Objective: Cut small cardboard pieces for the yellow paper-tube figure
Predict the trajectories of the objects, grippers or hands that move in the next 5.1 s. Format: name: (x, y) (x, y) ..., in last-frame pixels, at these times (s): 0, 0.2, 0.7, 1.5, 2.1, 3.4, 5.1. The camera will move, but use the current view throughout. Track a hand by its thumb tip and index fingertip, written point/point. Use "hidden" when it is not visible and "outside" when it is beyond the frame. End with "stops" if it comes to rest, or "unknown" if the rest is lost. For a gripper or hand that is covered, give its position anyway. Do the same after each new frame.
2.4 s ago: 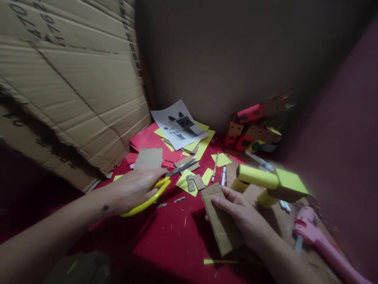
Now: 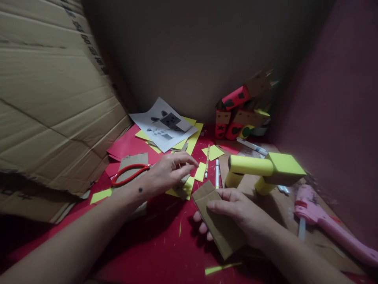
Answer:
rectangular cardboard piece: (218, 221) (212, 204) (202, 205) (191, 189) (196, 188) (192, 204) (194, 185)
left hand: (193, 171)/(199, 173) (204, 201)/(203, 199) (192, 188)/(202, 181) (186, 168)/(183, 175) (181, 170)/(190, 165) (182, 168)/(180, 173) unknown
right hand: (206, 205)/(200, 208) (204, 212)/(195, 211) (197, 229)/(198, 181) (210, 201)/(207, 198) (213, 198)/(209, 198) (196, 227)/(190, 227) (194, 203)/(194, 208)

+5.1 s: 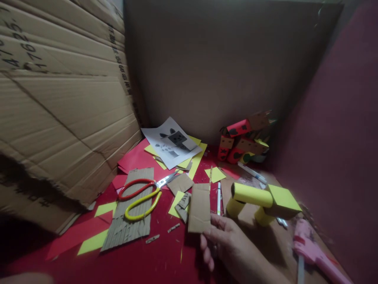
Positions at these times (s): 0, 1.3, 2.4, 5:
squarish cardboard scrap: (180, 185) (183, 171) (183, 172) (191, 199)
right hand: (200, 228)/(198, 232) (205, 225)/(204, 229) (203, 226)/(203, 227) (205, 232)/(198, 213)

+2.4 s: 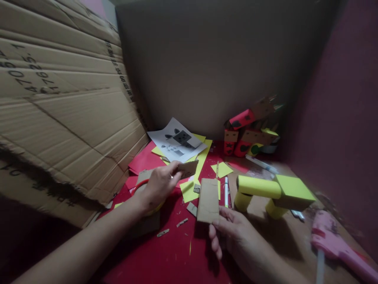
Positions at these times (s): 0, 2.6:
squarish cardboard scrap: (187, 169) (197, 194)
left hand: (182, 172)/(184, 171) (197, 148)/(196, 145)
right hand: (208, 219)/(209, 220) (212, 225)/(205, 207)

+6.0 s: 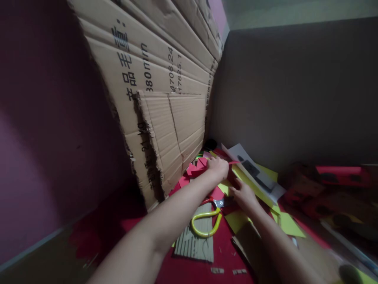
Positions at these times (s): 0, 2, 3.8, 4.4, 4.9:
red and yellow handled scissors: (210, 213) (210, 213) (210, 213) (212, 210) (214, 195)
stack of printed template and colored paper sheets: (251, 172) (253, 176) (242, 177) stops
long notched cardboard strip: hidden (227, 115) (311, 241) outside outside
left hand: (225, 170)/(221, 164) (217, 128)/(213, 125) unknown
right hand: (231, 187)/(229, 179) (225, 187)/(226, 183) outside (300, 266)/(290, 261) (334, 266)/(316, 263)

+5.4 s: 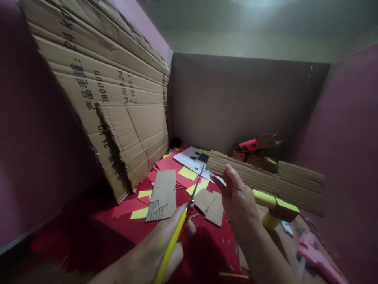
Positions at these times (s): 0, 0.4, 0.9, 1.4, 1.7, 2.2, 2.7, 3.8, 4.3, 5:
red and yellow handled scissors: (183, 192) (196, 213) (198, 211) (199, 210) (197, 208) (197, 200) (190, 194) (180, 196) (186, 203) (188, 202)
long notched cardboard strip: (267, 181) (264, 185) (263, 186) (259, 186) (256, 184) (252, 181) (241, 172) (242, 173) (238, 176) (239, 179)
right hand: (226, 166)/(231, 169) (222, 170)/(226, 170) (220, 170)/(222, 169) (218, 171)/(220, 173) (215, 170)/(219, 172) (211, 169)/(215, 172) (204, 167)/(206, 169) (221, 167)/(224, 171) (220, 170)/(224, 174) (220, 172)/(225, 175)

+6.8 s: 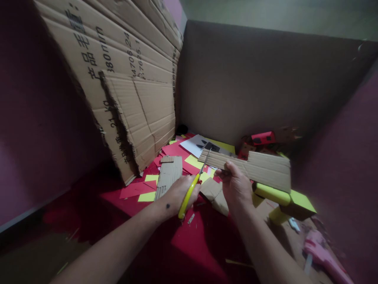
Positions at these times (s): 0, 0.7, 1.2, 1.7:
red and yellow handled scissors: (195, 183) (181, 194) (177, 201) (177, 201)
long notched cardboard strip: (248, 168) (227, 150) (211, 160) (211, 160)
left hand: (202, 189)/(199, 195) (183, 197)/(177, 202) (164, 169)/(162, 166) (153, 162)/(155, 161)
right hand: (227, 161)/(229, 167) (210, 153)/(211, 155) (199, 154)/(199, 152) (165, 152)/(167, 148)

